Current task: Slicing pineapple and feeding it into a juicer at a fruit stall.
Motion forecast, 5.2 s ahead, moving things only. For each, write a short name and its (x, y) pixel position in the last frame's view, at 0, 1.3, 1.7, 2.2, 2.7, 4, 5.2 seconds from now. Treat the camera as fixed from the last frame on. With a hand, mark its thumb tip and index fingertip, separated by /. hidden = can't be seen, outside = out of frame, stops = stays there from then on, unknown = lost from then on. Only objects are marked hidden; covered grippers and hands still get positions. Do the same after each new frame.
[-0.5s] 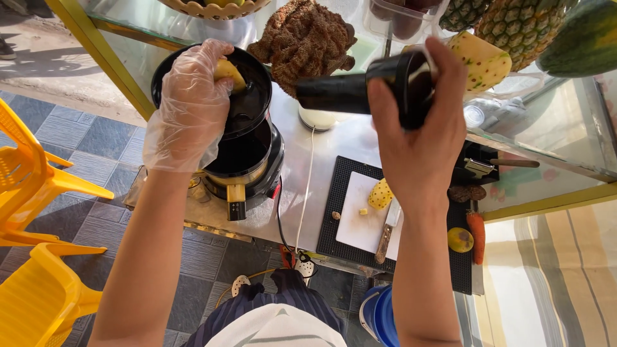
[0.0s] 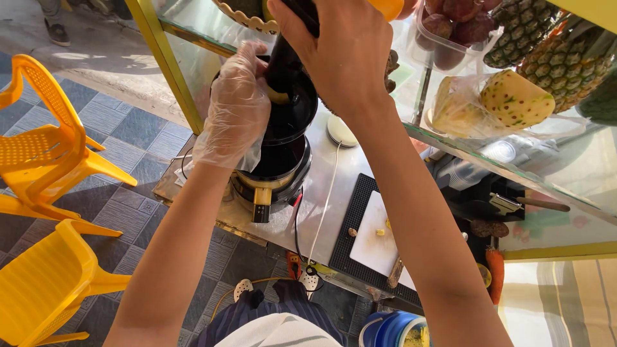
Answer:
black juicer pusher: (292, 40) (257, 46) (259, 49) (261, 49) (267, 59) (269, 60) (380, 218)
wooden-handled knife: (397, 268) (397, 268) (397, 268) hidden hidden hidden (431, 237)
left hand: (260, 76)/(266, 50) (251, 74)/(237, 17) (246, 78)/(239, 17) (236, 74)/(223, 13) (239, 70)/(232, 17) (241, 75)/(232, 14) (409, 230)/(414, 222)
right hand: (275, 5)/outside (243, 53)/(252, 7) (244, 53)/(256, 9) (248, 57)/(259, 14) (253, 65)/(267, 27) (253, 67)/(272, 34) (416, 240)/(414, 243)

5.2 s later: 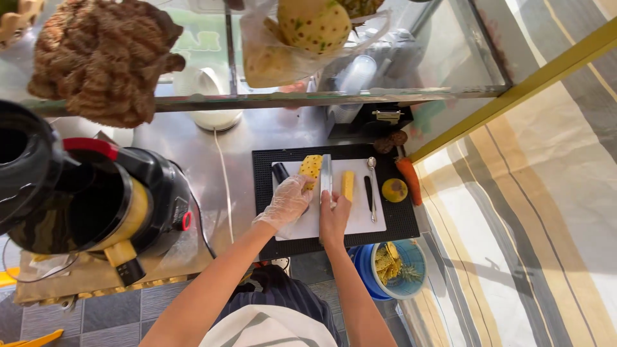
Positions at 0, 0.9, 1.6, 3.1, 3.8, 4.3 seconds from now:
long pineapple strip: (347, 185) (214, 152) outside hidden hidden hidden
clear plastic cup: hidden hidden hidden hidden (330, 151) (239, 222)
left hand: (310, 191)/(311, 180) (222, 146)/(195, 105) outside (298, 157)/(302, 150) (286, 161)/(286, 161) (207, 231)/(211, 224)
right hand: (325, 194)/(328, 196) (249, 181)/(247, 170) (111, 107)/(104, 78) (354, 76)/(363, 71) (363, 155)/(346, 153) (277, 198)/(256, 210)

